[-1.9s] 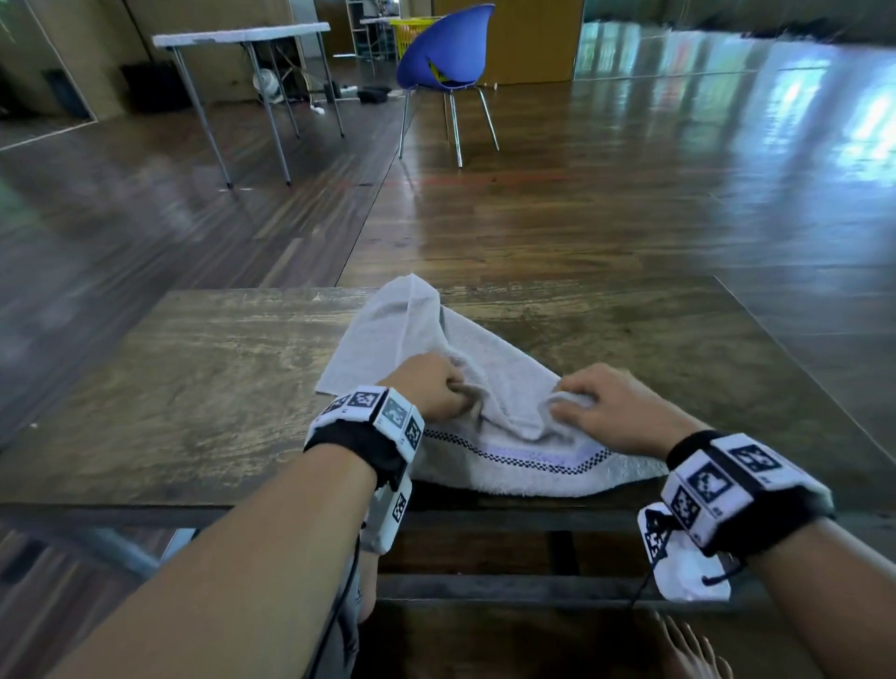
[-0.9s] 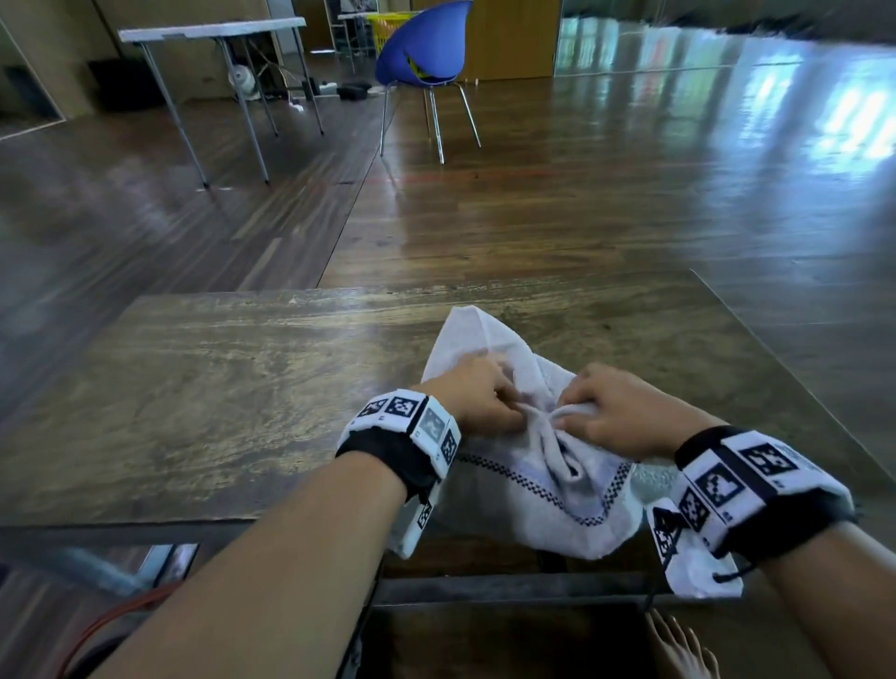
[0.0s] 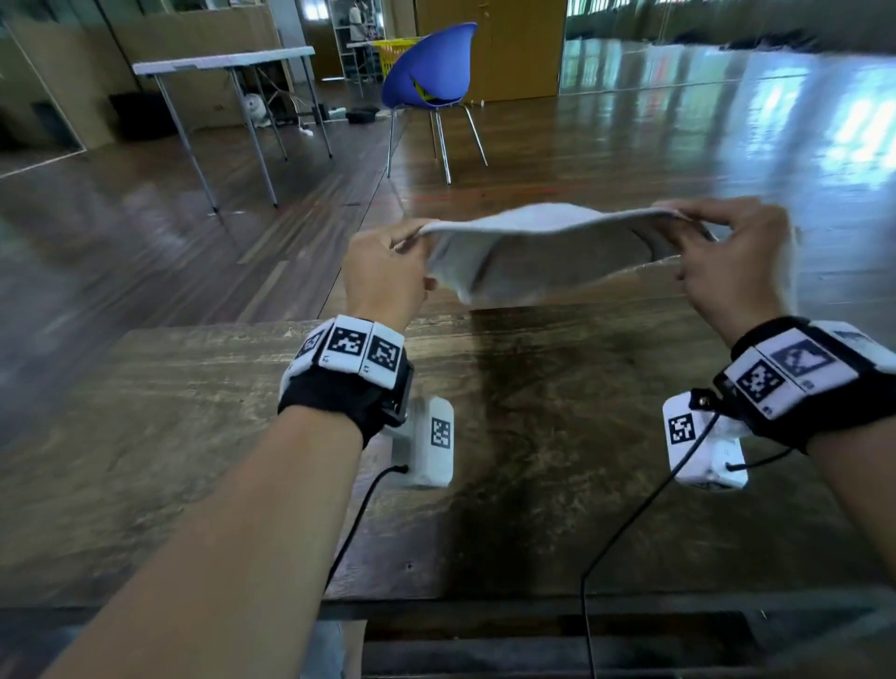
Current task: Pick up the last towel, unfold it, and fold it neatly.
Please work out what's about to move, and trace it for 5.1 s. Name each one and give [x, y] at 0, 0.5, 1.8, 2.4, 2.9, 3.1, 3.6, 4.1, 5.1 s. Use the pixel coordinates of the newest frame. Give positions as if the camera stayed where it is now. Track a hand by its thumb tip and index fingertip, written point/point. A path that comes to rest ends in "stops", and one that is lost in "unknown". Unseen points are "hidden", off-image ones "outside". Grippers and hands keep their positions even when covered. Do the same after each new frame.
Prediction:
white towel with checkered stripe: [553, 249] [530, 251] [553, 260] [561, 397] [579, 440] [571, 440] [565, 485] [558, 462] [548, 483]
left hand: [429, 233]/[442, 219] [410, 224]/[418, 202] [434, 232]/[445, 218] [438, 428]/[415, 439] [460, 426]/[433, 441] [471, 443]/[446, 452] [459, 492]/[429, 490] [448, 442]/[436, 440] [433, 439]/[417, 442]
right hand: [661, 205]/[658, 199] [642, 232]/[636, 206] [687, 236]/[675, 220] [713, 423]/[706, 435] [734, 441]/[739, 459] [696, 441]/[697, 450] [688, 484]/[695, 495] [663, 443]/[659, 448] [650, 434]/[658, 439]

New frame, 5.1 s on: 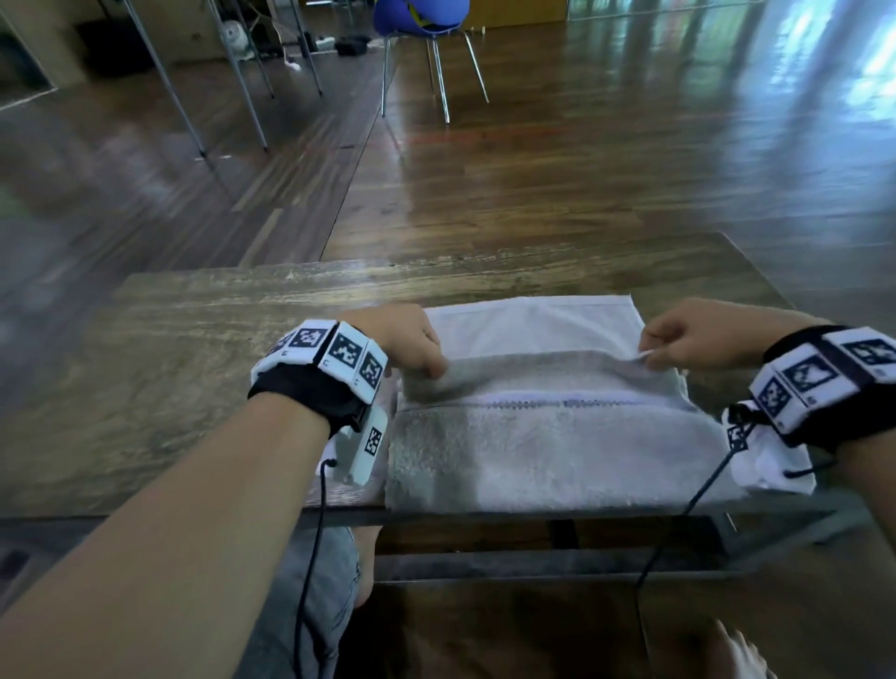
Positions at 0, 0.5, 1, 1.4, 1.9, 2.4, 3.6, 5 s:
white towel with checkered stripe: [543, 409] [531, 378] [544, 379] [548, 375] [566, 370] [568, 377] [576, 378] [589, 375]
left hand: [435, 370]/[421, 372] [426, 334]/[423, 333] [516, 336]/[518, 318] [551, 310]/[531, 292] [563, 315]/[545, 315] [584, 293]/[579, 298] [605, 290]/[585, 302] [477, 316]/[463, 316]
right hand: [641, 364]/[648, 368] [621, 320]/[613, 311] [594, 320]/[583, 317] [565, 312]/[543, 287] [592, 285]/[601, 237] [605, 291]/[599, 282] [603, 289]/[604, 282] [739, 289]/[737, 291]

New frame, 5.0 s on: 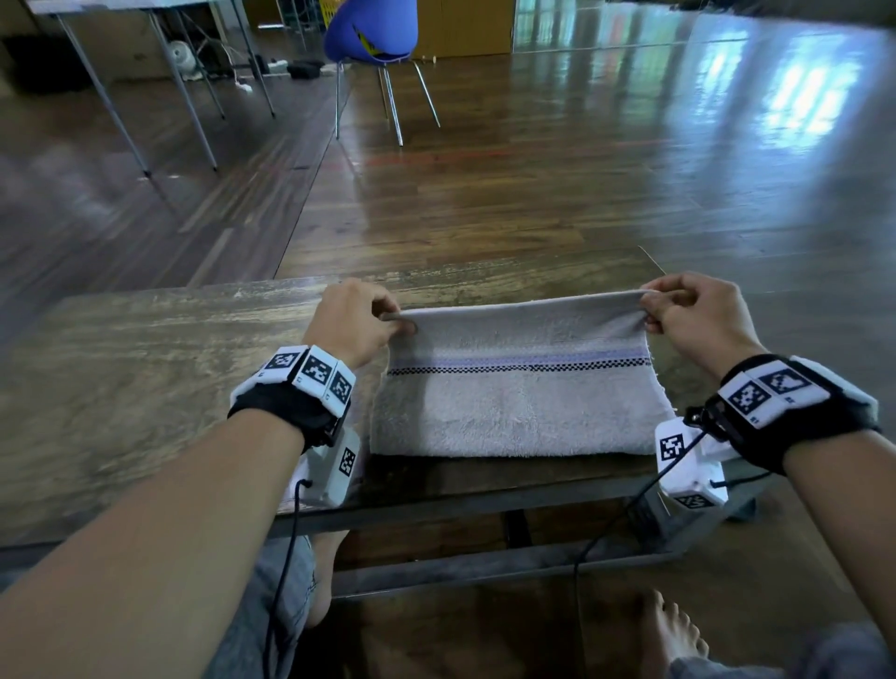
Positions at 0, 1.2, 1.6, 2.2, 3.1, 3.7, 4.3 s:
white towel with checkered stripe: [521, 375] [528, 351] [528, 379] [515, 362] [491, 339] [492, 340] [491, 354]
left hand: [416, 325]/[404, 325] [427, 396]/[408, 388] [416, 372]/[403, 377] [414, 331]/[402, 338] [399, 379]/[378, 357] [378, 358]/[358, 357] [446, 367]/[422, 380]
right hand: [643, 294]/[642, 295] [676, 383]/[674, 383] [645, 348]/[648, 353] [597, 309]/[599, 313] [623, 358]/[630, 357] [613, 332]/[627, 359] [549, 365]/[560, 384]

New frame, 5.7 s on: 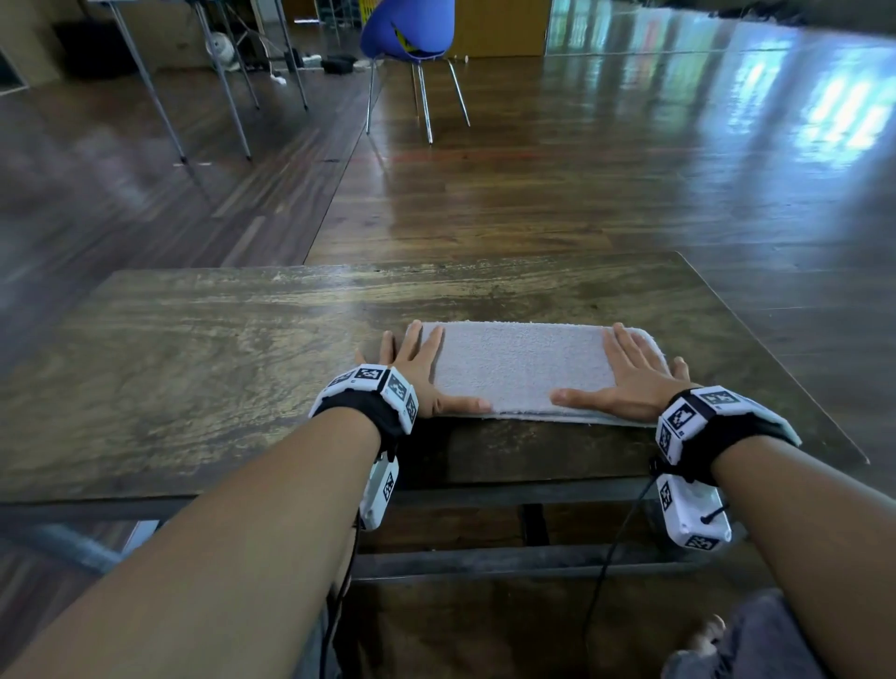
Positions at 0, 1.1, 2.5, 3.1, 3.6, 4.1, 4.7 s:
white towel with checkered stripe: [525, 370] [550, 342] [547, 381] [547, 378] [537, 381] [522, 371] [527, 372]
left hand: [489, 407]/[442, 328] [484, 429]/[527, 386] [503, 330]/[493, 340] [501, 339]/[483, 339] [506, 330]/[501, 314] [587, 409]/[564, 399] [600, 392]/[589, 395]
right hand: [555, 394]/[602, 331] [582, 373]/[563, 360] [596, 362]/[589, 357] [584, 326]/[606, 357] [588, 367]/[621, 392] [591, 388]/[586, 395] [586, 385]/[594, 369]

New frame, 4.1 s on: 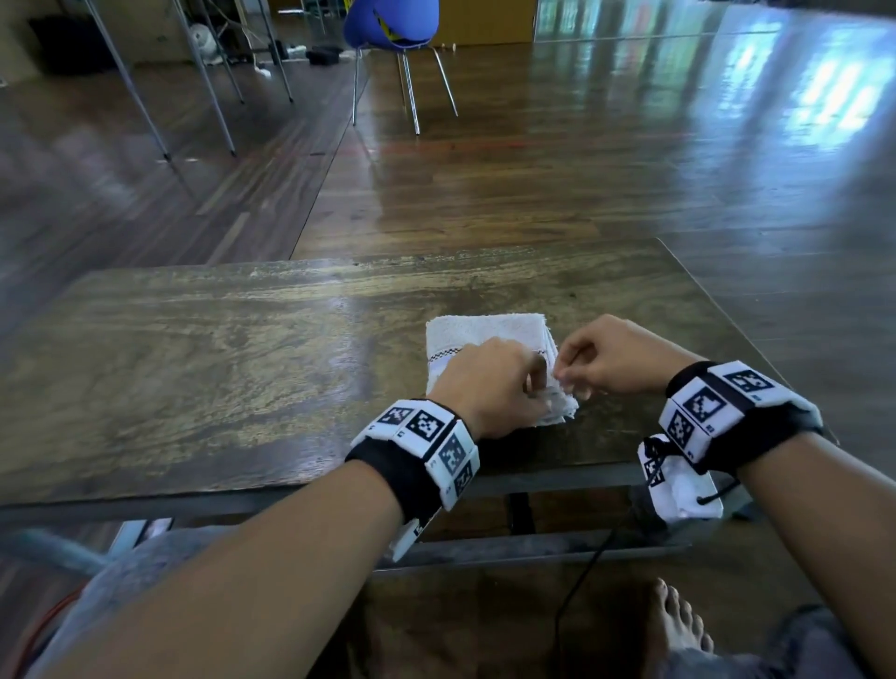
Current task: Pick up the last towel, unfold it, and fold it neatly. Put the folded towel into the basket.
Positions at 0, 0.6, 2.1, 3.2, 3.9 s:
white towel with checkered stripe: [497, 361] [503, 362] [499, 356] outside outside
left hand: [559, 398]/[538, 389] [572, 380]/[562, 384] [483, 325]/[468, 326] outside outside
right hand: [565, 377]/[561, 384] [561, 374]/[570, 357] [509, 329]/[545, 295] outside/[29, 621] outside

